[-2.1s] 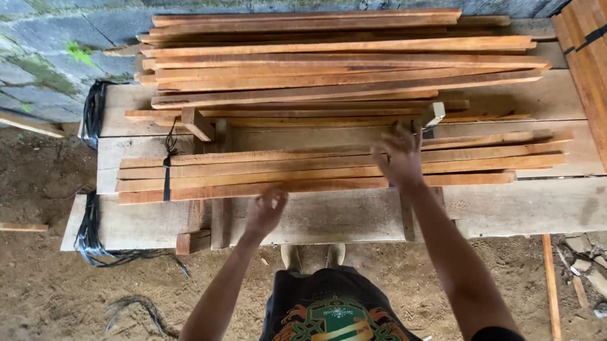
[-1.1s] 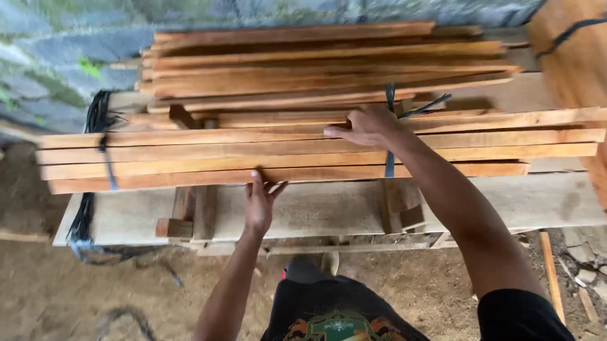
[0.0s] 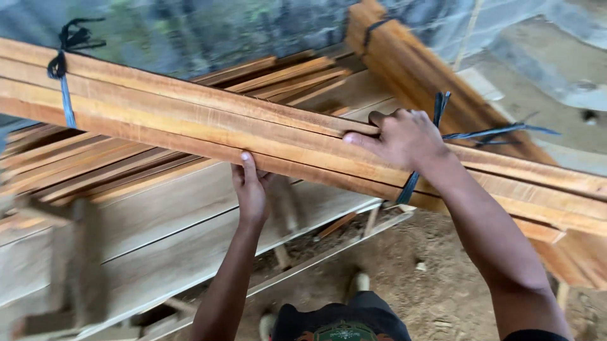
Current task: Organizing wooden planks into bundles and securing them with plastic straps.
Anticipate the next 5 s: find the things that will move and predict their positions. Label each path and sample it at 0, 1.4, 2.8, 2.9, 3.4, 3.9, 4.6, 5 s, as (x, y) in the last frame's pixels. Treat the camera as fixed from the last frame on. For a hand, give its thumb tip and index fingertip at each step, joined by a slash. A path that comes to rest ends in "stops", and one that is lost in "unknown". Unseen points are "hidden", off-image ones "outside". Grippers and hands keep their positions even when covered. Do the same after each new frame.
strapped bundle of wooden planks: (308, 144) (406, 138) (412, 149) (413, 151) (415, 147) (391, 44) stops
left hand: (243, 155)/(243, 149) (365, 81)/(351, 86) (420, 96)/(399, 73) (424, 95)/(413, 73) (408, 114)/(410, 103) (329, 127)/(327, 110) (121, 211)/(96, 190) (96, 204)/(76, 174)
right hand: (350, 138)/(374, 130) (442, 89)/(449, 115) (421, 120)/(441, 82) (420, 117)/(439, 83) (419, 110)/(435, 87) (359, 121)/(363, 91) (218, 159)/(209, 122) (198, 154)/(184, 115)

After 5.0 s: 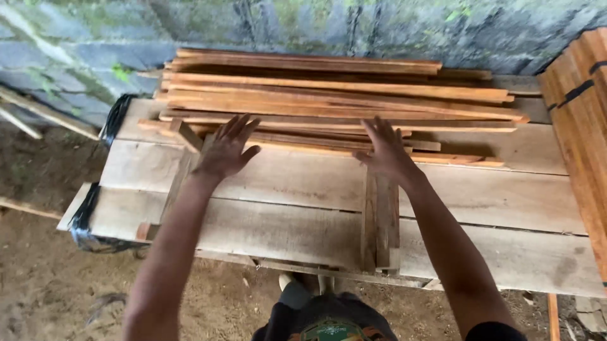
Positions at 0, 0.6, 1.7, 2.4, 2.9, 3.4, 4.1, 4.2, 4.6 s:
long thin wooden plank: (337, 85) (337, 85) (327, 98) (310, 116) (290, 167) (299, 174) (303, 177) (307, 177) (303, 181)
left hand: (260, 148)/(262, 119) (266, 108)/(271, 91) (263, 89)/(259, 77) (241, 103)/(226, 87) (228, 157)/(216, 145) (234, 162)/(227, 145) (225, 162)/(226, 150) (228, 164)/(229, 153) (222, 169)/(221, 163)
right hand: (352, 157)/(362, 117) (341, 108)/(336, 94) (352, 95)/(362, 81) (332, 116)/(357, 108) (317, 166)/(335, 160) (321, 173)/(334, 162) (331, 181)/(334, 166) (334, 182)/(338, 170) (327, 184)/(335, 177)

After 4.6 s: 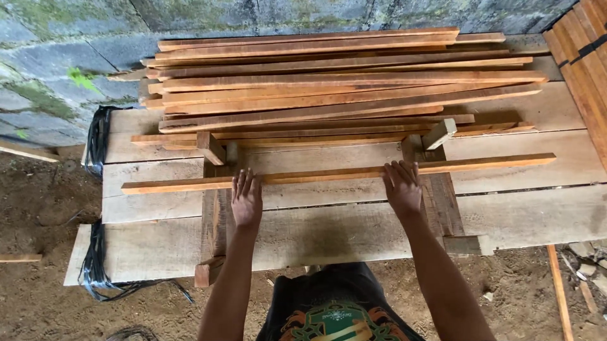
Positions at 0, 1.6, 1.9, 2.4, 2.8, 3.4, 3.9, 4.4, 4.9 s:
long thin wooden plank: (339, 174) (336, 195) (340, 194) (338, 199) (347, 210) (346, 226) (352, 227) (347, 242) (361, 241)
left hand: (264, 183)/(260, 177) (264, 204)/(261, 197) (270, 200)/(264, 194) (262, 202)/(260, 198) (266, 210)/(258, 206) (268, 227)/(263, 223) (269, 228)/(266, 219) (262, 240)/(262, 232) (324, 231)/(324, 219)
right hand: (379, 174)/(385, 166) (381, 197)/(387, 188) (381, 192)/(383, 184) (381, 195)/(384, 185) (386, 203)/(394, 200) (391, 221)/(389, 212) (396, 222)/(398, 209) (392, 228)/(394, 218) (336, 240)/(335, 231)

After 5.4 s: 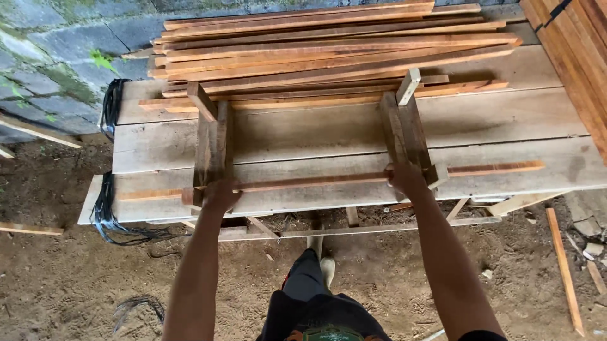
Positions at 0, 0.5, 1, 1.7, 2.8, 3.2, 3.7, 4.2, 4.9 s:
long thin wooden plank: (340, 45) (340, 45) (340, 45) (336, 53) (313, 61) (312, 115) (318, 123) (317, 124) (315, 129)
left hand: (242, 196)/(237, 185) (243, 139)/(238, 132) (243, 97)/(245, 92) (264, 72)/(264, 48) (235, 79)/(222, 67) (242, 130)/(232, 126) (255, 136)/(249, 126) (277, 125)/(264, 123) (271, 126)/(265, 127)
right hand: (387, 180)/(386, 176) (374, 130)/(381, 118) (377, 96)/(379, 81) (371, 62)/(372, 39) (360, 65)/(377, 49) (346, 116)/(360, 105) (346, 130)/(353, 118) (350, 123)/(354, 120) (352, 127)/(356, 118)

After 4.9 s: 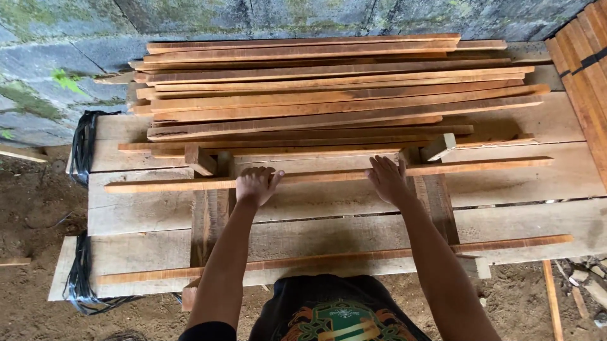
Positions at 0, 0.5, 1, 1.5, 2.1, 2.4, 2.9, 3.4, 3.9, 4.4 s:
long thin wooden plank: (327, 176) (332, 181) (330, 182) (335, 179) (337, 200) (341, 201) (338, 206) (336, 214) (337, 219) (338, 241)
left hand: (280, 176)/(272, 173) (284, 184)/(279, 172) (283, 190)/(273, 180) (282, 194)/(271, 182) (276, 204)/(272, 192) (278, 206)/(278, 196) (274, 221)/(274, 205) (274, 220)/(272, 215) (283, 223)/(277, 214) (277, 226)/(277, 235)
right hand: (367, 173)/(370, 159) (368, 183)/(371, 171) (366, 188)/(375, 170) (373, 183)/(375, 176) (372, 195)/(376, 188) (371, 195)/(380, 196) (377, 207)/(376, 199) (371, 213)/(377, 208) (367, 221)/(378, 208) (372, 224)/(386, 233)

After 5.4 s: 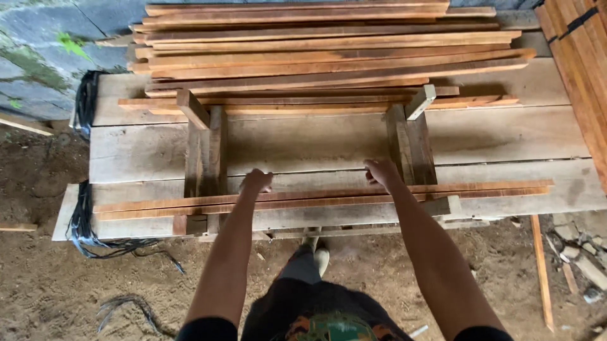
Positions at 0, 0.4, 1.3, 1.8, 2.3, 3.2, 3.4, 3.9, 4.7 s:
long thin wooden plank: (329, 57) (329, 57) (330, 50) (328, 50) (315, 76) (318, 119) (316, 118) (315, 123) (316, 131)
left hand: (270, 175)/(265, 183) (254, 127)/(252, 129) (278, 75)/(272, 54) (278, 79)/(270, 57) (269, 102)/(256, 91) (267, 127)/(264, 126) (266, 122)/(261, 128) (271, 130)/(263, 122) (261, 143)/(261, 135)
right hand: (365, 164)/(367, 166) (377, 120)/(378, 124) (360, 67)/(366, 45) (361, 67)/(375, 55) (368, 92)/(395, 80) (357, 124)/(363, 117) (356, 120)/(362, 118) (357, 130)/(362, 116) (365, 137)/(367, 130)

